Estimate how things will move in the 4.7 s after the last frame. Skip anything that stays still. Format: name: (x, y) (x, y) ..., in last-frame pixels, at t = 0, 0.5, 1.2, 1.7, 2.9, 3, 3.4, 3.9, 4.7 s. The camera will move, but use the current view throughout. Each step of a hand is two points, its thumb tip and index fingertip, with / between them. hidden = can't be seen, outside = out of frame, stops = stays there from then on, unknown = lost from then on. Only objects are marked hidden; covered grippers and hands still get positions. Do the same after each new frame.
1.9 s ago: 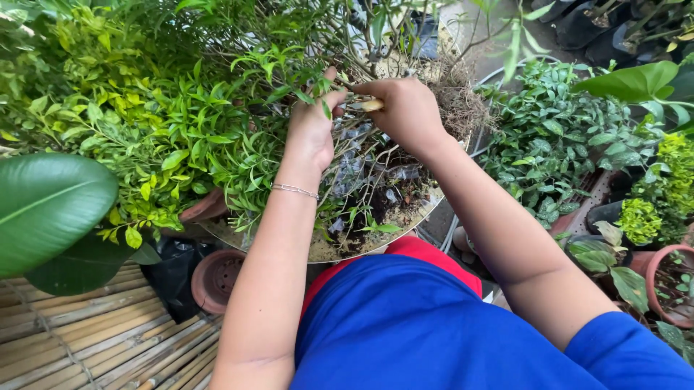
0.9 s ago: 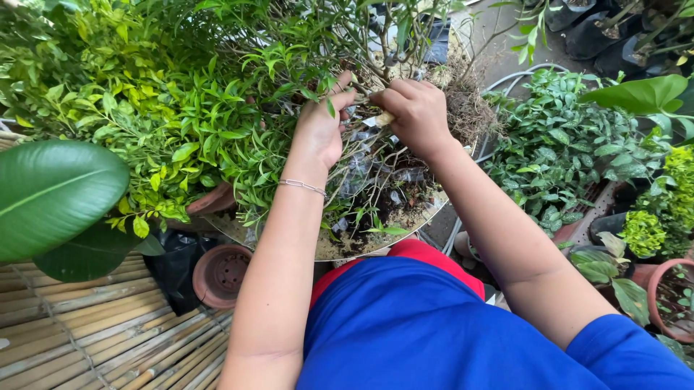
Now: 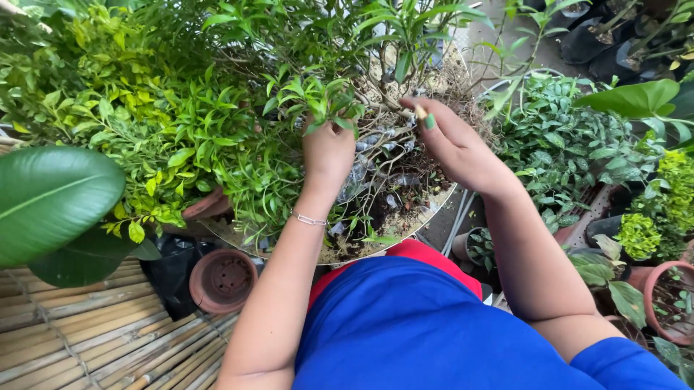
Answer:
small knife with wooden handle: (420, 112) (409, 104) (396, 94) (408, 100) hidden hidden hidden hidden hidden
left hand: (348, 119)/(352, 104) (350, 131)/(342, 109) (377, 141)/(372, 125) (409, 149)/(412, 129) (420, 152)/(418, 136) (420, 152)/(418, 136) (419, 151)/(420, 136) (417, 150)/(417, 139) (425, 149)/(422, 139)
right hand: (419, 125)/(405, 100) (385, 119)/(372, 103) (391, 111)/(383, 106) (424, 117)/(419, 91) (425, 136)/(405, 113) (424, 137)/(405, 114) (427, 121)/(407, 102) (415, 97)/(425, 88) (408, 98)/(407, 89)

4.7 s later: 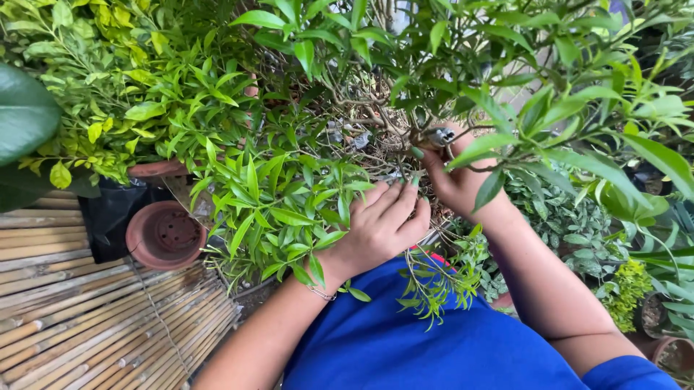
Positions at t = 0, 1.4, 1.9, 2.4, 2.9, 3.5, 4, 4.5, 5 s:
small knife with wooden handle: hidden (383, 164) (381, 164) (390, 172) (379, 166) (384, 163) (424, 163) (441, 132) (452, 134)
leafy shrub with exposed roots: (388, 114) (381, 139) (384, 141) (384, 140) (382, 140) (384, 140) (382, 146) (384, 139) (407, 134)
left hand: (421, 212)/(422, 202) (372, 116)/(372, 92) (378, 118)/(378, 93) (377, 117)/(377, 94) (376, 119)/(373, 108) (379, 120)/(375, 112) (375, 121)/(374, 113) (352, 149)/(347, 134) (343, 126)/(338, 117)
right hand: (423, 151)/(426, 142) (386, 169)/(385, 157) (387, 170)/(385, 158) (392, 177)/(391, 164) (379, 171)/(385, 168) (383, 175)/(383, 170) (414, 166)/(418, 158) (423, 150)/(433, 131) (435, 153)/(448, 136)

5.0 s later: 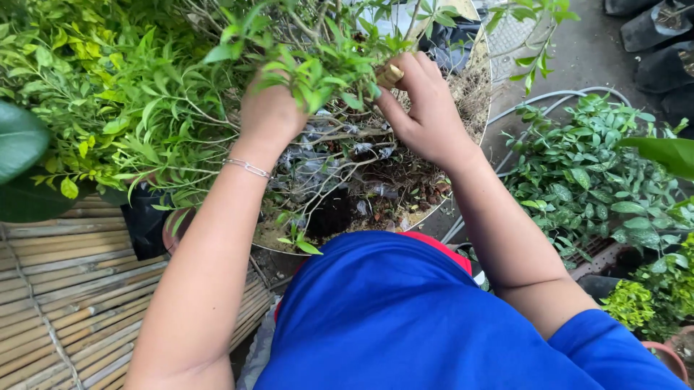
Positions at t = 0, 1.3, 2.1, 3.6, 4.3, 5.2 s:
small knife with wooden handle: (393, 73) (413, 157) (416, 159) hidden hidden hidden
leafy shrub with exposed roots: (336, 76) (319, 92) (344, 39) (338, 103) stops
left hand: (305, 92)/(299, 85) (281, 158)/(288, 150) (321, 133)/(320, 124) (297, 189)/(297, 177) (308, 226)/(315, 216) (299, 219)/(302, 205)
right hand: (380, 95)/(388, 75) (409, 169)/(401, 157) (416, 167)/(404, 165) (367, 215)/(359, 200) (337, 206)/(332, 198) (347, 229)/(331, 215)

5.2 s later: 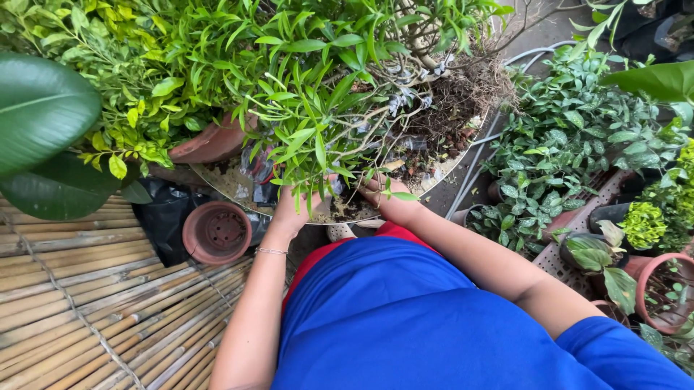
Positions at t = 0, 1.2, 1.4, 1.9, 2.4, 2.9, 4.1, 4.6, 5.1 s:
leafy shrub with exposed roots: (369, 54) (369, 54) (369, 54) (369, 54) (369, 54) (369, 54) (369, 54) (369, 54) (387, 41)
clear plastic strip with soil clump: hidden (338, 196) (342, 196) (349, 195) (351, 196) (349, 197) (349, 183) (307, 219) (378, 228)
left hand: (326, 190)/(327, 176) (339, 182)/(339, 177) (339, 179)/(340, 176) (342, 175)/(339, 165) (340, 175)/(339, 167) (336, 169)/(335, 164) (333, 174)/(333, 165) (298, 228)/(301, 200) (367, 247)/(360, 196)
right hand: (373, 198)/(355, 185) (371, 169)/(363, 162) (367, 171)/(363, 163) (363, 171)/(365, 168) (363, 179)/(362, 164) (359, 186)/(358, 169) (381, 185)/(360, 158) (415, 156)/(410, 146) (432, 50)/(428, 53)

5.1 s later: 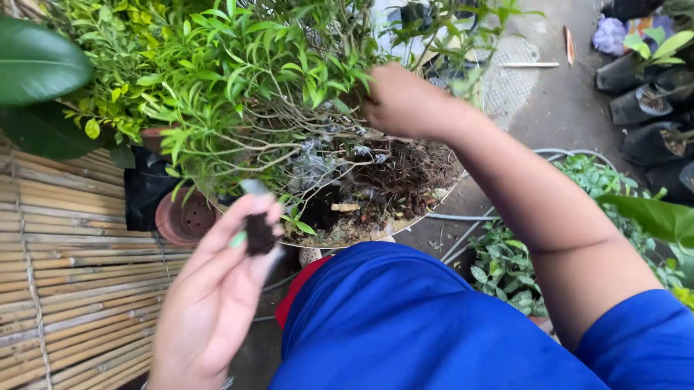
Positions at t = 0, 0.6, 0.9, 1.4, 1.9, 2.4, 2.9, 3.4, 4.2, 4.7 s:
leafy shrub with exposed roots: (331, 87) (312, 106) (302, 102) (311, 92) (321, 87) (342, 70) (343, 65) (340, 74) (332, 80) (336, 85)
clear plastic strip with soil clump: (259, 232) (365, 138) (346, 130) (353, 134) (321, 147) (329, 138) (341, 131) (338, 118) (336, 112) hidden
left hand: (238, 243)/(255, 200) (355, 147)/(353, 118) (333, 140)/(327, 114) (327, 129)/(322, 106) (295, 103)/(302, 92) (293, 79)/(321, 84) (303, 78)/(322, 76) (310, 79)/(318, 81) (313, 77)/(326, 78) (310, 82)/(324, 86)
right hand: (372, 103)/(372, 106) (359, 108)/(363, 103) (353, 102)/(356, 99) (368, 110)/(370, 106) (373, 116)/(380, 113) (382, 113)/(391, 111) (384, 126)/(362, 110) (348, 140)/(326, 120) (349, 117)/(350, 103) (351, 122)/(354, 102)

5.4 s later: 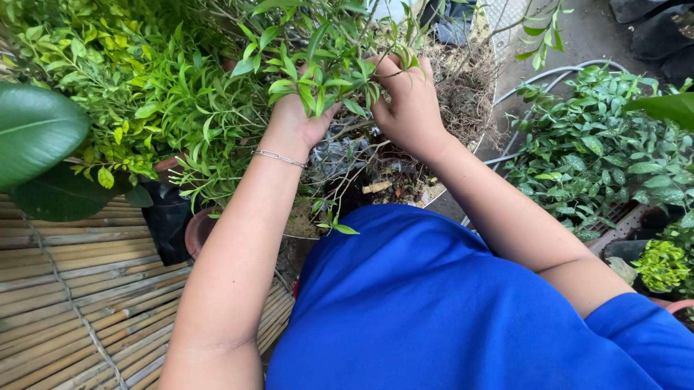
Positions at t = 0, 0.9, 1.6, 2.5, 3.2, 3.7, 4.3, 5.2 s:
left hand: (311, 69)/(322, 57) (304, 70)/(319, 66) (300, 64)/(319, 64) (317, 78)/(329, 70) (304, 70)/(320, 69) (318, 60)/(330, 59) (299, 63)/(321, 55) (322, 89)/(330, 76)
right hand: (380, 95)/(367, 63) (374, 87)/(369, 63) (373, 88)/(368, 59) (368, 82)/(363, 60) (365, 86)/(364, 58) (366, 83)/(359, 57) (369, 81)/(364, 70) (384, 78)/(372, 59)

